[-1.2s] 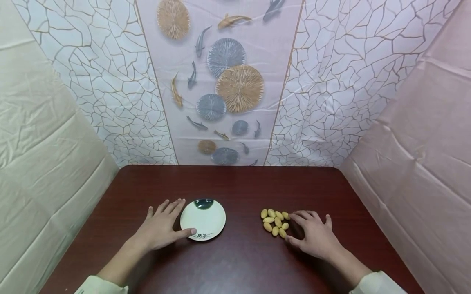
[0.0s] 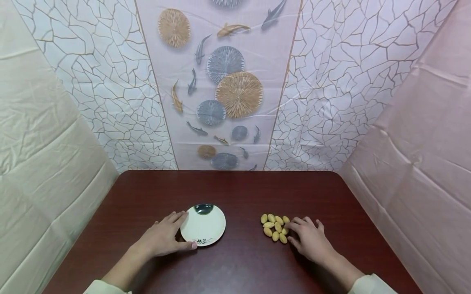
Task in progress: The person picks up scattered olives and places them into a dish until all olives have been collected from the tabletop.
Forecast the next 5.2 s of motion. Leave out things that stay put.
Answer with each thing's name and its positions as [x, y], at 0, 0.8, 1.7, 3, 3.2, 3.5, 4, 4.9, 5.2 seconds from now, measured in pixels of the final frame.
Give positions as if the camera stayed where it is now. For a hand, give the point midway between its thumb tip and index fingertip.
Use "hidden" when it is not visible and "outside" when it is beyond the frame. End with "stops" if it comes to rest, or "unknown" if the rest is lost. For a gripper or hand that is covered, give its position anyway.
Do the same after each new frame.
yellow olive: [285, 231] [285, 231] [285, 229] [262, 226] [259, 227] [255, 226] [248, 227] [237, 228] [235, 228]
right hand: [290, 233] [288, 232] [289, 228] [265, 226] [262, 226] [259, 226] [252, 227] [241, 228] [238, 228]

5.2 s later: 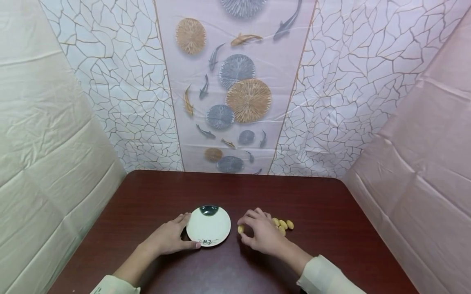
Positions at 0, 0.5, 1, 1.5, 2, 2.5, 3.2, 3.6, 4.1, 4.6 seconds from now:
yellow olive: [241, 229] [235, 230] [230, 231] [228, 231] [227, 232] [227, 232] [223, 232] [222, 230] [221, 230] [206, 232]
right hand: [244, 230] [238, 229] [234, 230] [233, 232] [232, 232] [231, 232] [228, 230] stops

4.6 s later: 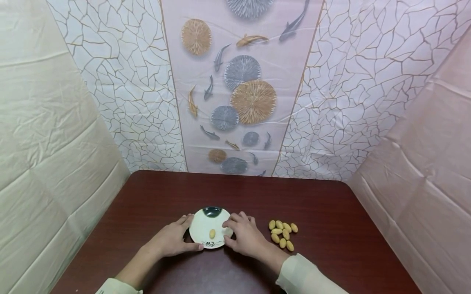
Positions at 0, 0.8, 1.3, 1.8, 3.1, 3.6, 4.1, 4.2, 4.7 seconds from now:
right hand: [229, 231] [235, 232] [243, 233] [247, 232] [264, 231] [267, 232] [270, 232] [271, 232] [274, 236]

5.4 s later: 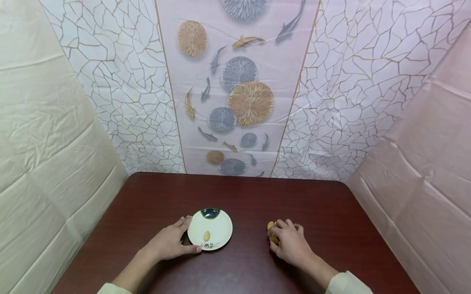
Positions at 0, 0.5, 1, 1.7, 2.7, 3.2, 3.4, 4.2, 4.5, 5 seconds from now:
yellow olive: [273, 238] [269, 236] [260, 234] [251, 234] [241, 234] [234, 233] [232, 233] [226, 231] [224, 232] [221, 234]
right hand: [274, 238] [271, 236] [262, 235] [253, 234] [243, 233] [236, 233] [234, 233] [228, 231] [226, 232] [224, 234]

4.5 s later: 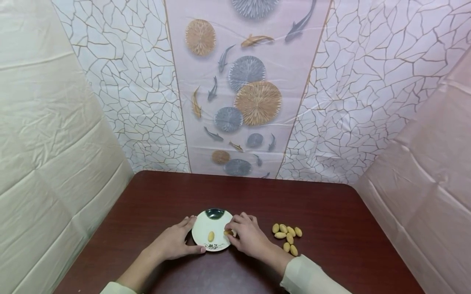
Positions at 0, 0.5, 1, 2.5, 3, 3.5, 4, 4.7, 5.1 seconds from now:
right hand: [231, 233] [229, 235] [228, 235] [236, 233] [243, 235] [251, 236] [259, 235] [269, 233] [274, 231]

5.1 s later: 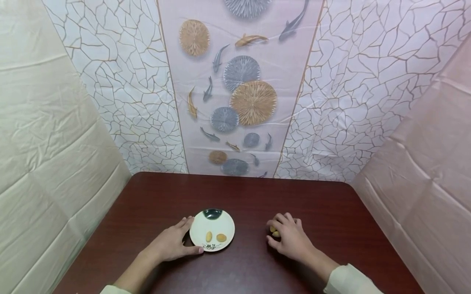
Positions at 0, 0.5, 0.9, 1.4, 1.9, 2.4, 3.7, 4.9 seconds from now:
yellow olive: [272, 229] [272, 228] [272, 228] [269, 229] [262, 229] [253, 229] [234, 231] [223, 229]
right hand: [271, 230] [273, 228] [273, 228] [270, 228] [263, 229] [254, 228] [237, 230] [226, 228]

